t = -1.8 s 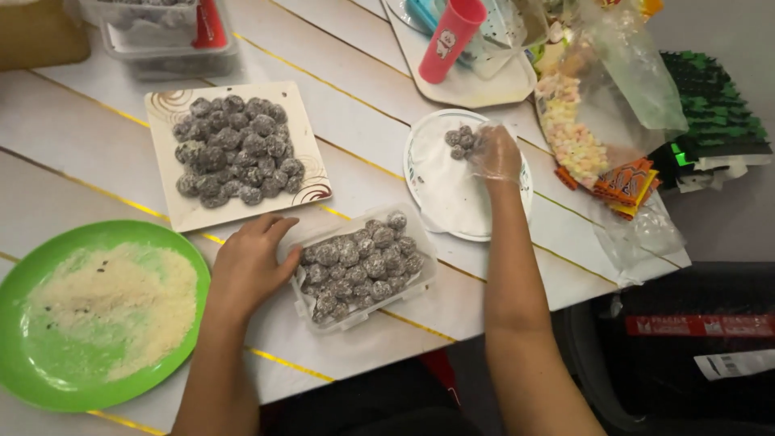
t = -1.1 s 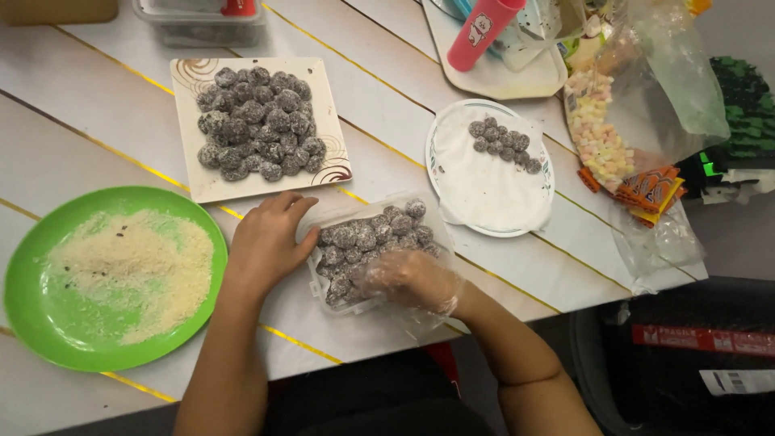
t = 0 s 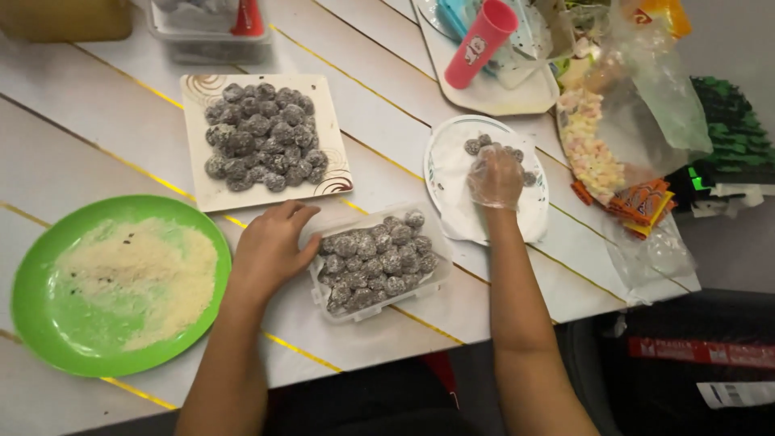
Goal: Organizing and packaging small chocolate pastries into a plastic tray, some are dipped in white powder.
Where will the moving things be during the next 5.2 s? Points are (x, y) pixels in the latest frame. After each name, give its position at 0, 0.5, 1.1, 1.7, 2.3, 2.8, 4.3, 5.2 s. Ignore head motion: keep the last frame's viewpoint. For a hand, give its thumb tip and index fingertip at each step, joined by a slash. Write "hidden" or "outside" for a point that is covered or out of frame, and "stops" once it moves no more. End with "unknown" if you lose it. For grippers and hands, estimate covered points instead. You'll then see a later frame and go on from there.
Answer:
powdered chocolate ball: (529, 179) (529, 179) (529, 179) (529, 179) (529, 179) (529, 179) (528, 181) (433, 263)
powdered chocolate ball: hidden (487, 163) (487, 163) (500, 165) (434, 188) (332, 251) hidden hidden
powdered chocolate ball: (482, 162) (371, 257) (328, 265) hidden hidden hidden hidden hidden
right hand: (478, 169)/(484, 158) (367, 281)/(373, 267) (326, 276)/(321, 274) (493, 163)/(496, 153) (424, 199)/(434, 180) (334, 247)/(342, 254) (524, 180)/(534, 155) (430, 285)/(420, 269)

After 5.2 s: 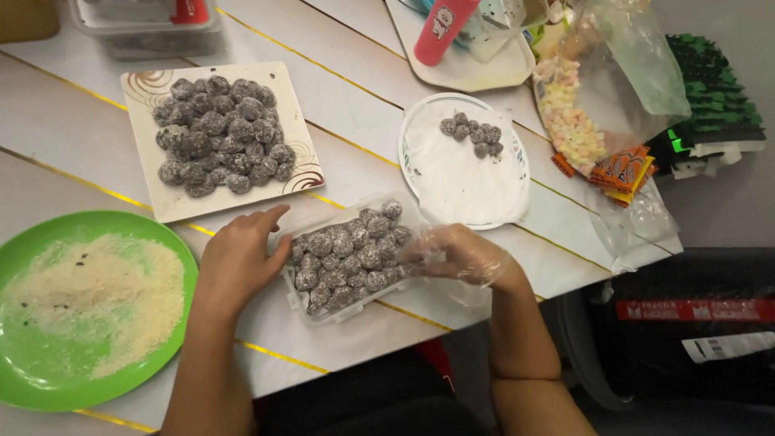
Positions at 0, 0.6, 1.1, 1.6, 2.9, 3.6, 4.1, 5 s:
powdered chocolate ball: hidden hidden (477, 137) (477, 137) (477, 137) (481, 140) (451, 195) hidden
powdered chocolate ball: (481, 150) (481, 150) (481, 150) (488, 148) (409, 224) hidden hidden hidden
right hand: (408, 276)/(397, 261) (470, 150)/(478, 146) (492, 139)/(502, 135) (478, 151)/(492, 147) (392, 240)/(399, 222) (476, 147)/(480, 140) (440, 208)/(445, 194) (460, 162)/(463, 161)

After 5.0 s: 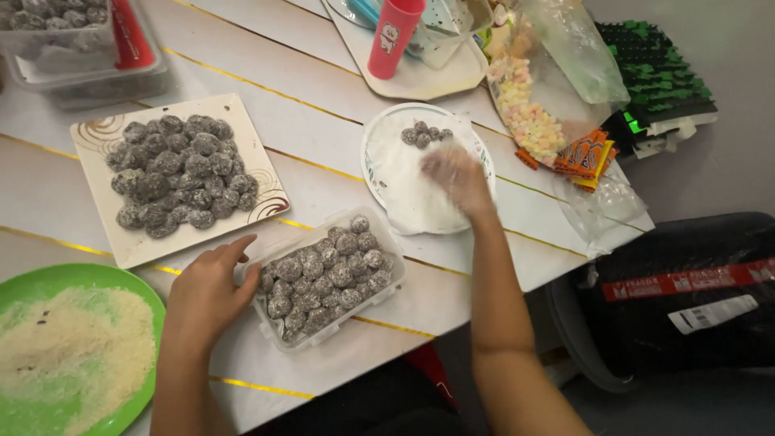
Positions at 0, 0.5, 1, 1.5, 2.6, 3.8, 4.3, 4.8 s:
clear plastic tray of chocolate balls: (327, 277) (327, 277) (325, 277) (308, 268) stops
powdered chocolate ball: (434, 133) (434, 133) (434, 133) (434, 133) (436, 137) (483, 134) stops
left hand: (256, 270)/(252, 240) (258, 271)/(252, 240) (269, 296)/(252, 241) (236, 258)/(224, 218) (237, 239)/(227, 201) (236, 239)/(233, 202) (234, 240)/(234, 210) (235, 241)/(238, 219)
right hand: (422, 172)/(424, 171) (440, 142)/(438, 136) (378, 230)/(378, 215) (365, 221)/(366, 204) (438, 150)/(428, 126) (473, 126)/(484, 122) (489, 137)/(493, 121) (482, 129)/(490, 122)

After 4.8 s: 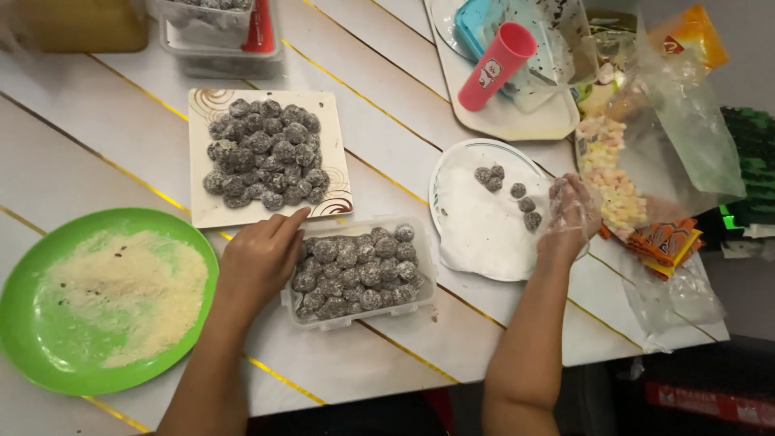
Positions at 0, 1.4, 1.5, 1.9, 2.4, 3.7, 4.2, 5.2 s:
powdered chocolate ball: (561, 194) (413, 219) (376, 236) (365, 235) hidden hidden hidden hidden
right hand: (563, 185)/(574, 180) (459, 200)/(459, 195) (361, 253)/(361, 229) (355, 253)/(355, 243) (522, 189)/(522, 175) (466, 193)/(461, 174) (502, 193)/(499, 195) (381, 232)/(387, 228)

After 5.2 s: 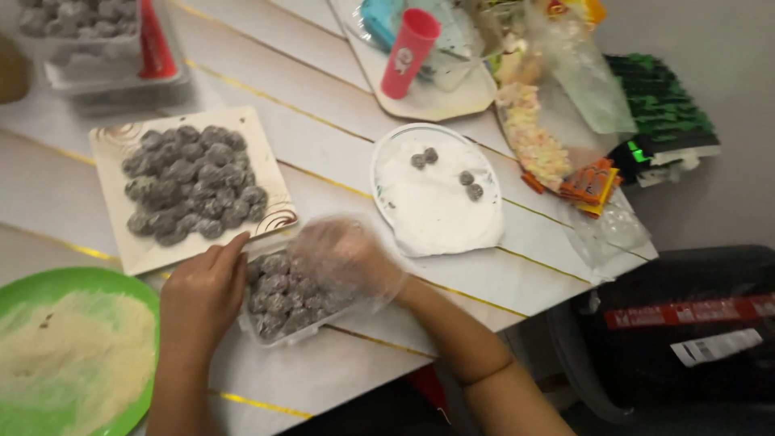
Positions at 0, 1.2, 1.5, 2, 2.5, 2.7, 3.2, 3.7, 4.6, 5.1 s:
powdered chocolate ball: (466, 178) (466, 178) (466, 178) (466, 178) (466, 178) (466, 178) (466, 178) (477, 171) (350, 281) (348, 287)
powdered chocolate ball: (430, 155) (430, 155) (430, 155) (422, 155) (349, 236) (311, 299) hidden hidden hidden hidden
powdered chocolate ball: (418, 161) (264, 328) (274, 326) hidden hidden hidden hidden hidden hidden hidden
right hand: (324, 235)/(329, 228) (287, 319)/(258, 330) (286, 324)/(287, 333) (419, 157)/(415, 155) (346, 262)/(352, 254) (313, 316)/(312, 309) (400, 200)/(387, 198) (476, 167)/(476, 169) (351, 302)/(344, 284) (351, 293)/(344, 285)

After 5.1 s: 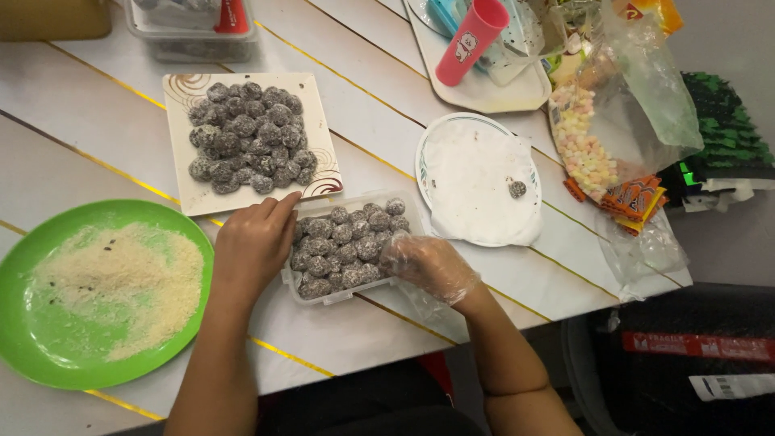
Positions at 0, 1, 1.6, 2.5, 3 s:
powdered chocolate ball: (517, 189) (514, 184) (416, 242) hidden hidden
left hand: (292, 214)/(297, 199) (293, 216)/(297, 199) (297, 216)/(300, 200) (368, 256)/(353, 206) (335, 245)/(305, 194)
right hand: (388, 266)/(382, 258) (510, 181)/(511, 186) (408, 258)/(407, 246) (369, 250)/(361, 211) (390, 233)/(385, 196)

